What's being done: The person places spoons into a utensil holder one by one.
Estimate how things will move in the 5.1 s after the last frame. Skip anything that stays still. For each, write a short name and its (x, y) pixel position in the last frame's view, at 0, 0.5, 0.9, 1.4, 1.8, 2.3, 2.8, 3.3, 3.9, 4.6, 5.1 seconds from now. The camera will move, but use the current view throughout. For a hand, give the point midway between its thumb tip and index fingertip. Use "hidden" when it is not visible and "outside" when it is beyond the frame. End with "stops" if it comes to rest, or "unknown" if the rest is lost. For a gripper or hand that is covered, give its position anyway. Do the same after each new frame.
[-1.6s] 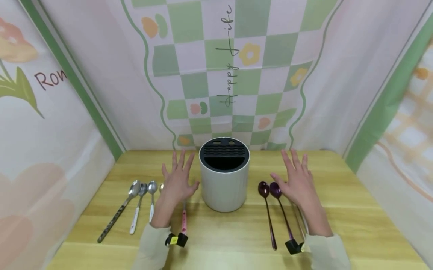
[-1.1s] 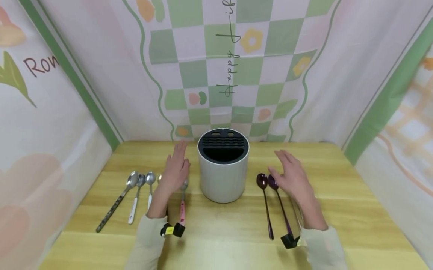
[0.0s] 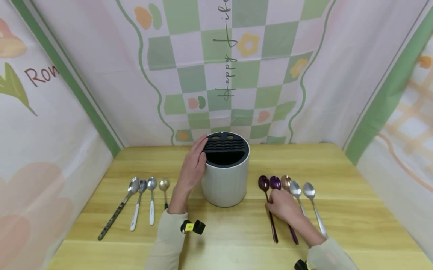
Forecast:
dark purple long-handled spoon: (269, 209) (271, 209) (269, 205) (272, 192) (273, 185) (272, 172) (267, 162) (263, 151) (259, 136) (257, 119) (254, 120)
right hand: (278, 208) (279, 208) (276, 204) (280, 189) (281, 183) (280, 171) (276, 162) (271, 152) (268, 139) (266, 123) (261, 124)

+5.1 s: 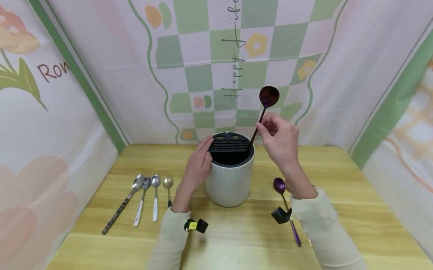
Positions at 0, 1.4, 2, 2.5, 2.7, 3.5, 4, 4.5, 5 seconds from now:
dark purple long-handled spoon: (260, 121) (253, 138) (252, 139) (252, 139) (252, 139) (250, 140) (251, 142) stops
right hand: (268, 125) (260, 144) (259, 144) (260, 144) (260, 144) (259, 144) (260, 143) (269, 149) (282, 165)

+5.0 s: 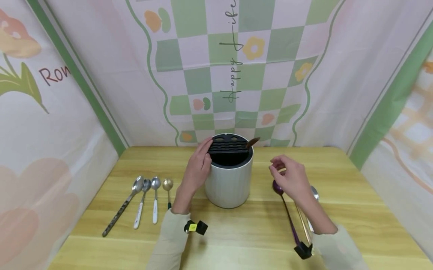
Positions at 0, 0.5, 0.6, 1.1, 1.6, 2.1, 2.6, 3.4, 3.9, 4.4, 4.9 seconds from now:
purple long-handled spoon: (288, 214) (288, 214) (288, 214) (288, 214) (288, 212) (289, 211) (290, 202) (288, 186) (285, 176) (281, 167) (279, 158)
right hand: (280, 165) (289, 181) (290, 185) (292, 198) (292, 198) (293, 201) (294, 193) (295, 175) (293, 166) (290, 159) (289, 152)

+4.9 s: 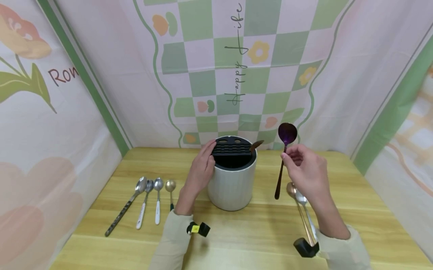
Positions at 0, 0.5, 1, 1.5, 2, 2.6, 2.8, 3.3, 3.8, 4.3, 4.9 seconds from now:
purple long-handled spoon: (283, 161) (281, 153) (279, 146) (276, 137) (267, 137) (259, 144) (257, 146) (254, 148) (252, 150) (252, 152) (221, 160)
right hand: (293, 155) (292, 149) (289, 143) (286, 135) (276, 137) (267, 148) (264, 151) (261, 155) (260, 158) (263, 158) (282, 166)

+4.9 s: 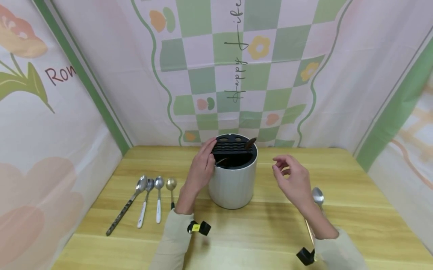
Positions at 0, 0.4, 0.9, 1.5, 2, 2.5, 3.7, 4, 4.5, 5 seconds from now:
rose gold long-handled spoon: (306, 221) (306, 221) (306, 221) (306, 221) (305, 215) (303, 213) (291, 190) (287, 184) (279, 170) (273, 159)
right hand: (283, 164) (298, 177) (309, 197) (309, 209) (311, 211) (306, 207) (298, 184) (294, 178) (287, 166) (282, 157)

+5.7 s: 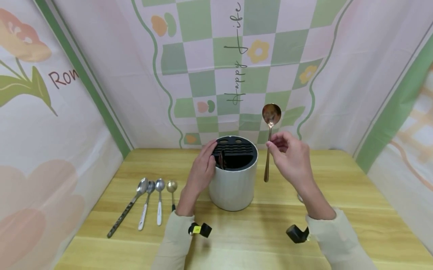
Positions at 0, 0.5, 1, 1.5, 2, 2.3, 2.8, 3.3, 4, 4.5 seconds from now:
rose gold long-handled spoon: (269, 143) (266, 128) (261, 124) (252, 135) (252, 139) (252, 142) (252, 147) (250, 153) (228, 157) (228, 157)
right hand: (278, 143) (275, 128) (271, 123) (261, 139) (259, 151) (260, 152) (260, 153) (256, 156) (263, 158) (284, 166)

